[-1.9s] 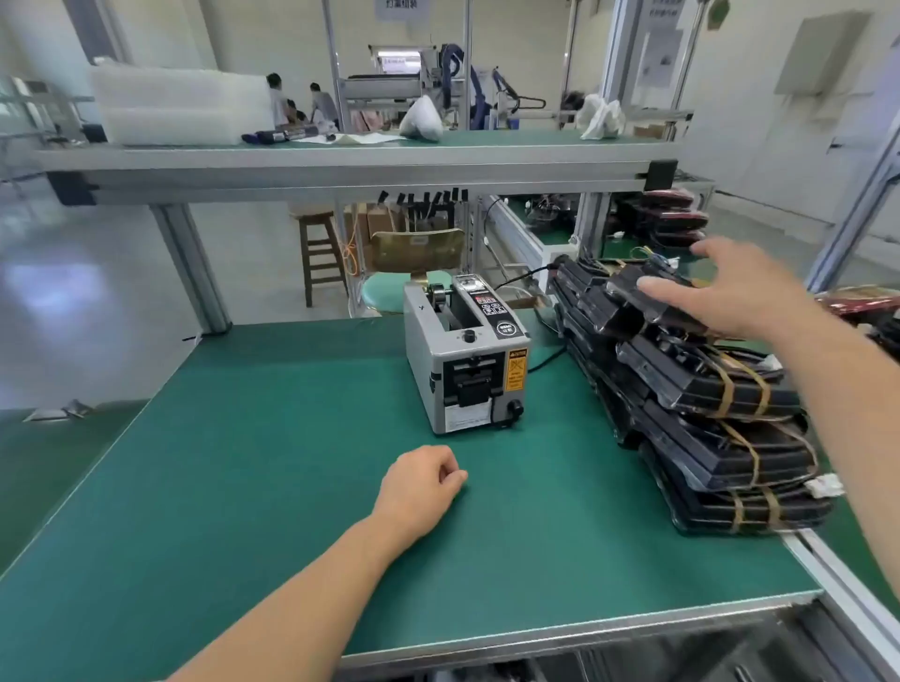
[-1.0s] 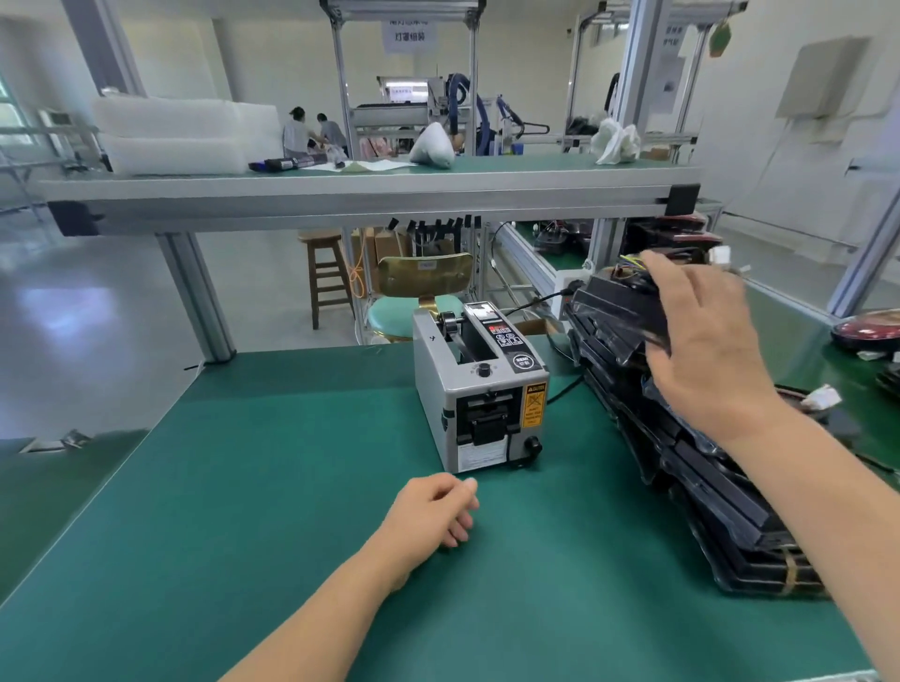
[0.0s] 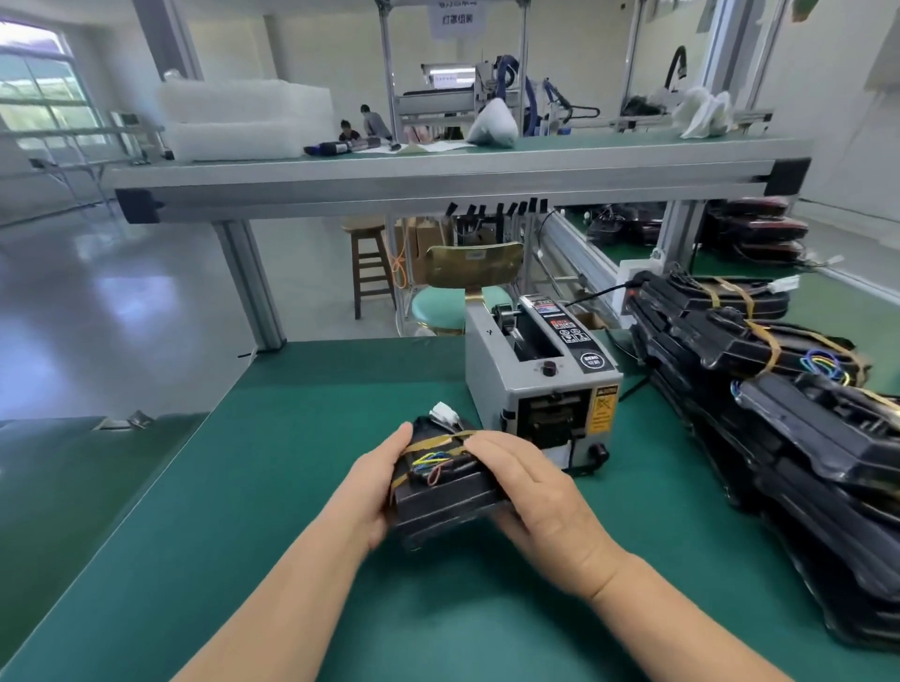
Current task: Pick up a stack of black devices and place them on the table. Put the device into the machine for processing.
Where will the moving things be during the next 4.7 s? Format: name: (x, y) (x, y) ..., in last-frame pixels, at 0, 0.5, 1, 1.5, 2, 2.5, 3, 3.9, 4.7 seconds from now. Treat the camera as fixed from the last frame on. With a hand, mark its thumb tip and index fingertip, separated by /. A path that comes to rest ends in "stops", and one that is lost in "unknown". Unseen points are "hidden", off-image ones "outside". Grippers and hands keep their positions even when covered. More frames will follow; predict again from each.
black lamp device with rubber bands and cable: (444, 481) (444, 472) (466, 473) (476, 476) (486, 481) (492, 472) (498, 469) (496, 468) (483, 464)
left hand: (418, 426)/(439, 451) (458, 524)/(437, 413) (457, 506)/(461, 425) (463, 509)/(475, 433) (476, 508)/(471, 449) (477, 499)/(476, 469) (481, 500)/(481, 468) stops
right hand: (490, 488)/(470, 439) (466, 482)/(459, 419) (579, 433)/(570, 432) (562, 416)/(561, 423) (564, 420)/(555, 417) (571, 425)/(566, 425) (561, 415)/(558, 420) (565, 427)/(565, 428) (507, 455)/(502, 472)

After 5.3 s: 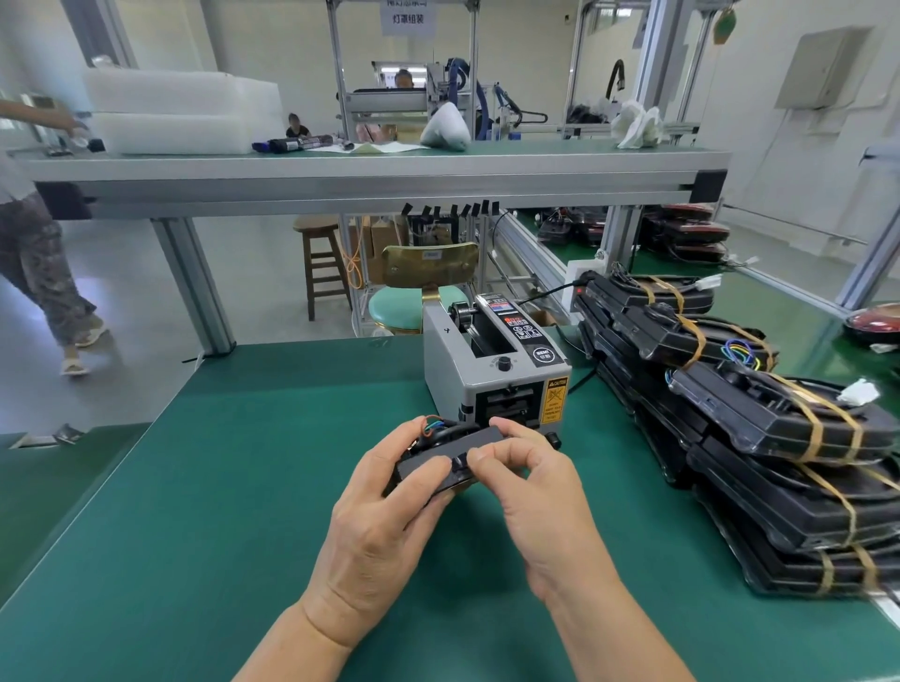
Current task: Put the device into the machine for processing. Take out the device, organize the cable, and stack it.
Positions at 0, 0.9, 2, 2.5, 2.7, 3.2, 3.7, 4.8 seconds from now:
black lamp device with rubber bands and cable: (447, 457) (442, 455) (440, 443) (387, 427) (402, 445) (415, 455) (425, 471) (479, 496)
left hand: (448, 482)/(446, 458) (439, 482)/(447, 454) (430, 474)/(437, 445) (413, 410)/(383, 393) (426, 437)/(378, 402) (403, 453)/(394, 369) (402, 477)/(402, 404) (452, 501)/(426, 462)
right hand: (464, 453)/(462, 469) (478, 436)/(458, 455) (493, 443)/(492, 415) (361, 492)/(395, 402) (409, 483)/(403, 426) (525, 424)/(519, 419) (523, 403)/(522, 425) (446, 470)/(436, 489)

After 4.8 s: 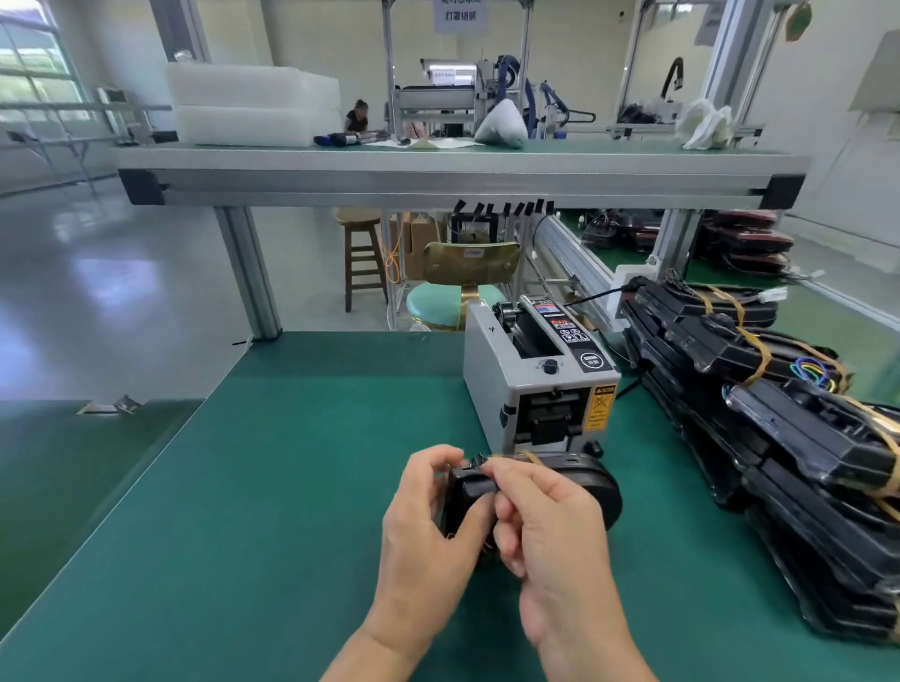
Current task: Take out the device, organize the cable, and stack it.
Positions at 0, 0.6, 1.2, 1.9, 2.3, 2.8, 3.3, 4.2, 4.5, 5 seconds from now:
black lamp device with rubber bands and cable: (523, 499) (525, 505) (529, 503) (523, 498) (524, 497) (508, 505) (506, 504) (511, 508) (512, 510) (514, 515)
small piece of black tape: hidden hidden hidden hidden hidden hidden hidden (568, 417) (552, 446) (535, 459)
left hand: (495, 501)/(472, 460) (491, 503)/(466, 470) (484, 505)/(474, 471) (492, 506)/(471, 482) (480, 511)/(464, 486) (470, 502)/(469, 460) (442, 493)/(473, 454) (519, 493)/(518, 460) (518, 498)/(519, 470) (520, 503)/(522, 470)
right hand: (490, 470)/(480, 488) (485, 479)/(469, 482) (483, 478)/(467, 490) (507, 487)/(485, 478) (480, 512)/(457, 470) (580, 443)/(566, 430) (563, 422)/(558, 426) (573, 421)/(577, 426) (550, 445)/(554, 446) (540, 458)/(539, 478)

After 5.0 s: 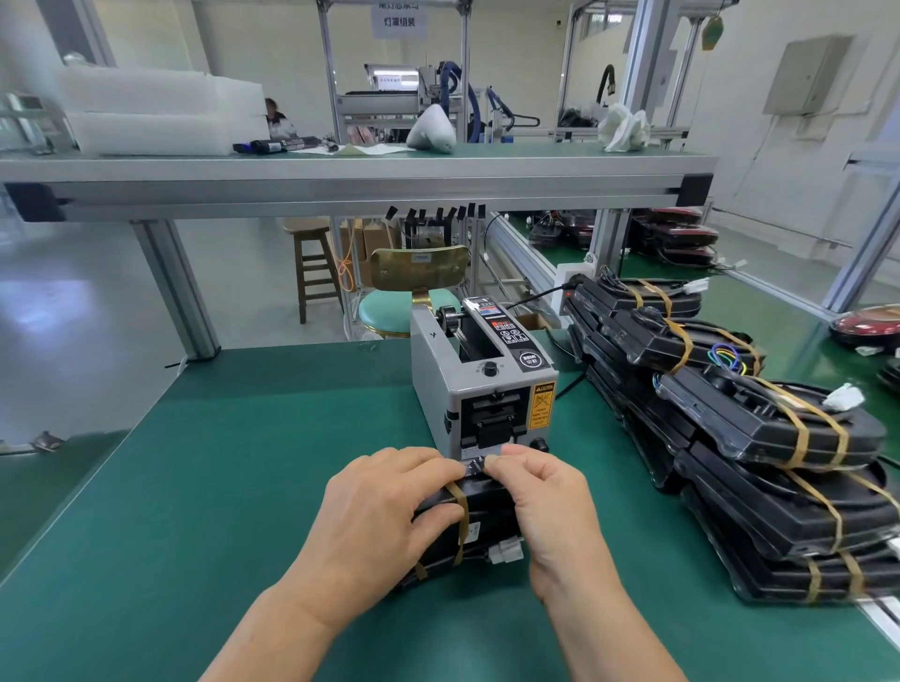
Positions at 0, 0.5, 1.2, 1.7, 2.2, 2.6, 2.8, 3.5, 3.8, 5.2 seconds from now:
black lamp device with rubber bands and cable: (456, 523) (458, 520) (455, 519) (449, 515) (393, 494) (391, 492) (396, 488) (416, 503) stops
left hand: (460, 511)/(462, 477) (461, 508)/(476, 475) (461, 513)/(462, 487) (440, 497)/(463, 455) (437, 481)/(432, 414) (431, 492)/(424, 421) (428, 502)/(427, 431) (425, 499)/(426, 441) stops
right hand: (481, 463)/(479, 483) (485, 463)/(480, 481) (474, 449)/(493, 446) (464, 524)/(480, 463) (493, 435)/(489, 424) (505, 410)/(506, 420) (505, 412)/(506, 421) (447, 426)/(449, 425) (441, 437)/(449, 459) (452, 425)/(464, 422)

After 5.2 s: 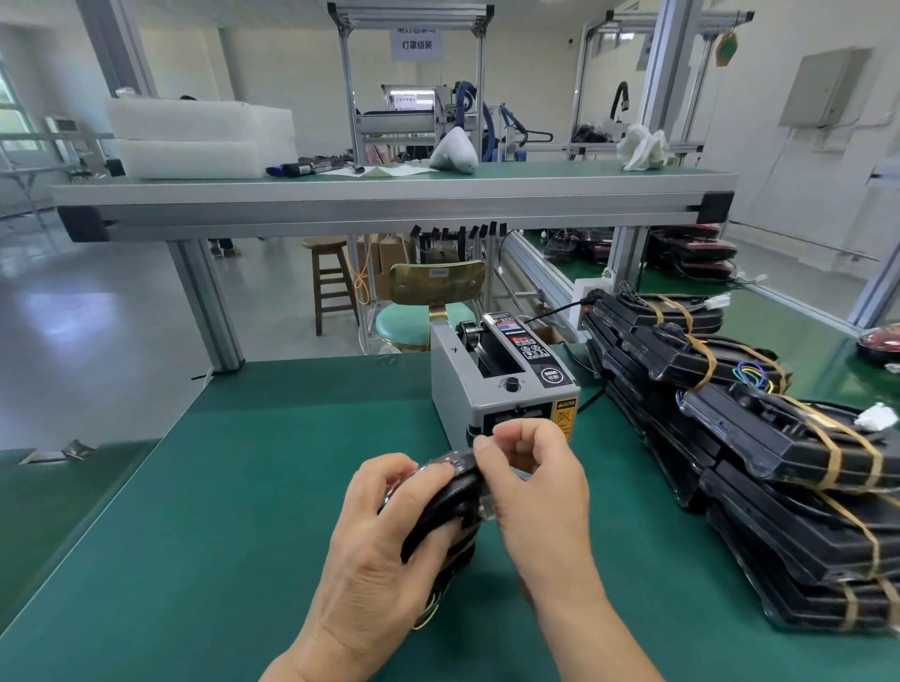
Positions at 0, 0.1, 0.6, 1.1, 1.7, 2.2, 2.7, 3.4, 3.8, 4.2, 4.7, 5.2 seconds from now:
black lamp device with rubber bands and cable: (443, 520) (441, 517) (424, 503) (451, 504) (457, 506) (459, 504) (473, 505) (475, 504) (467, 507) (467, 509) (422, 533) (422, 525)
small piece of black tape: hidden hidden hidden hidden hidden (498, 442) (461, 478) hidden hidden hidden hidden hidden
left hand: (453, 516)/(453, 459) (447, 517)/(444, 457) (420, 518)/(393, 437) (429, 529)/(425, 472) (426, 540)/(431, 470) (443, 531)/(433, 467) (452, 535)/(450, 479) (454, 537)/(463, 491) (455, 537)/(457, 489) (434, 530)/(463, 483) (403, 521)/(417, 472) (441, 492)/(447, 452)
right hand: (477, 440)/(489, 437) (488, 445)/(483, 443) (437, 517)/(436, 447) (514, 462)/(496, 432) (525, 430)/(524, 437) (507, 440)/(507, 446) (468, 475)/(462, 487) (466, 483)/(463, 498) (446, 466)/(490, 443) (544, 436)/(541, 435) (523, 428)/(521, 434) (499, 443)/(506, 454)

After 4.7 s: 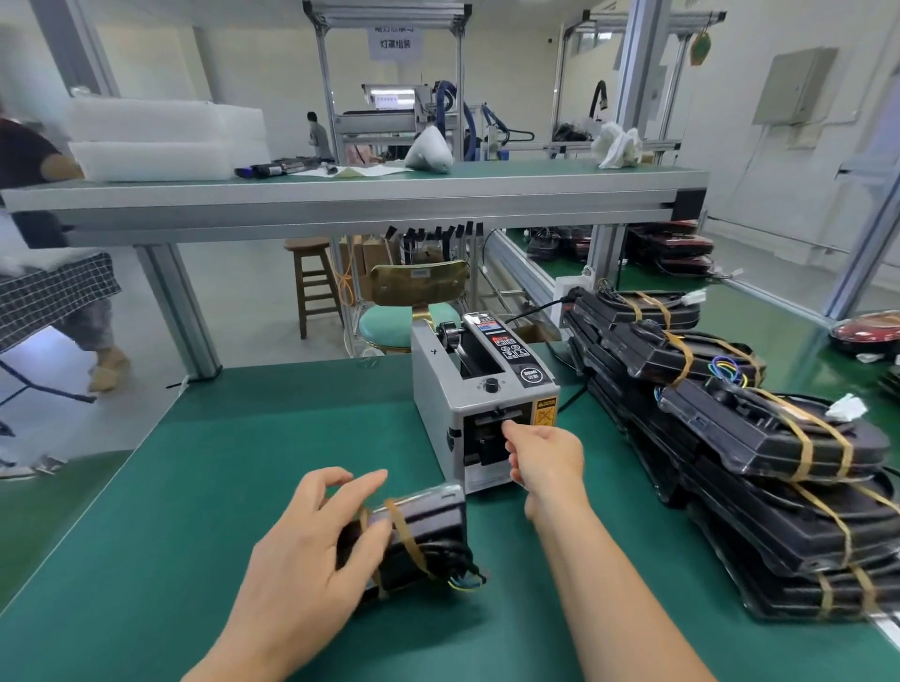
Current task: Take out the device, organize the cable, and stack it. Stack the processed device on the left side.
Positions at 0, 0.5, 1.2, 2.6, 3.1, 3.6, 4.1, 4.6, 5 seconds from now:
black lamp device with rubber bands and cable: (401, 541) (401, 533) (409, 535) (411, 534) (375, 519) (294, 444) (240, 402) (215, 392) (212, 395)
small piece of black tape: hidden (474, 445) (459, 479) hidden hidden hidden hidden hidden hidden
left hand: (380, 530)/(396, 478) (419, 498)/(426, 457) (438, 518)/(438, 468) (421, 516)/(403, 467) (354, 556)/(308, 475) (254, 468)/(225, 428) (198, 406)/(164, 396) (167, 383)/(150, 385) (169, 384)/(151, 392)
right hand: (505, 429)/(503, 435) (480, 445)/(486, 456) (474, 484)/(459, 482) (446, 460)/(436, 474) (433, 554)/(443, 475) (336, 471)/(361, 414) (266, 412)/(280, 404) (236, 382)/(261, 395) (236, 384)/(266, 398)

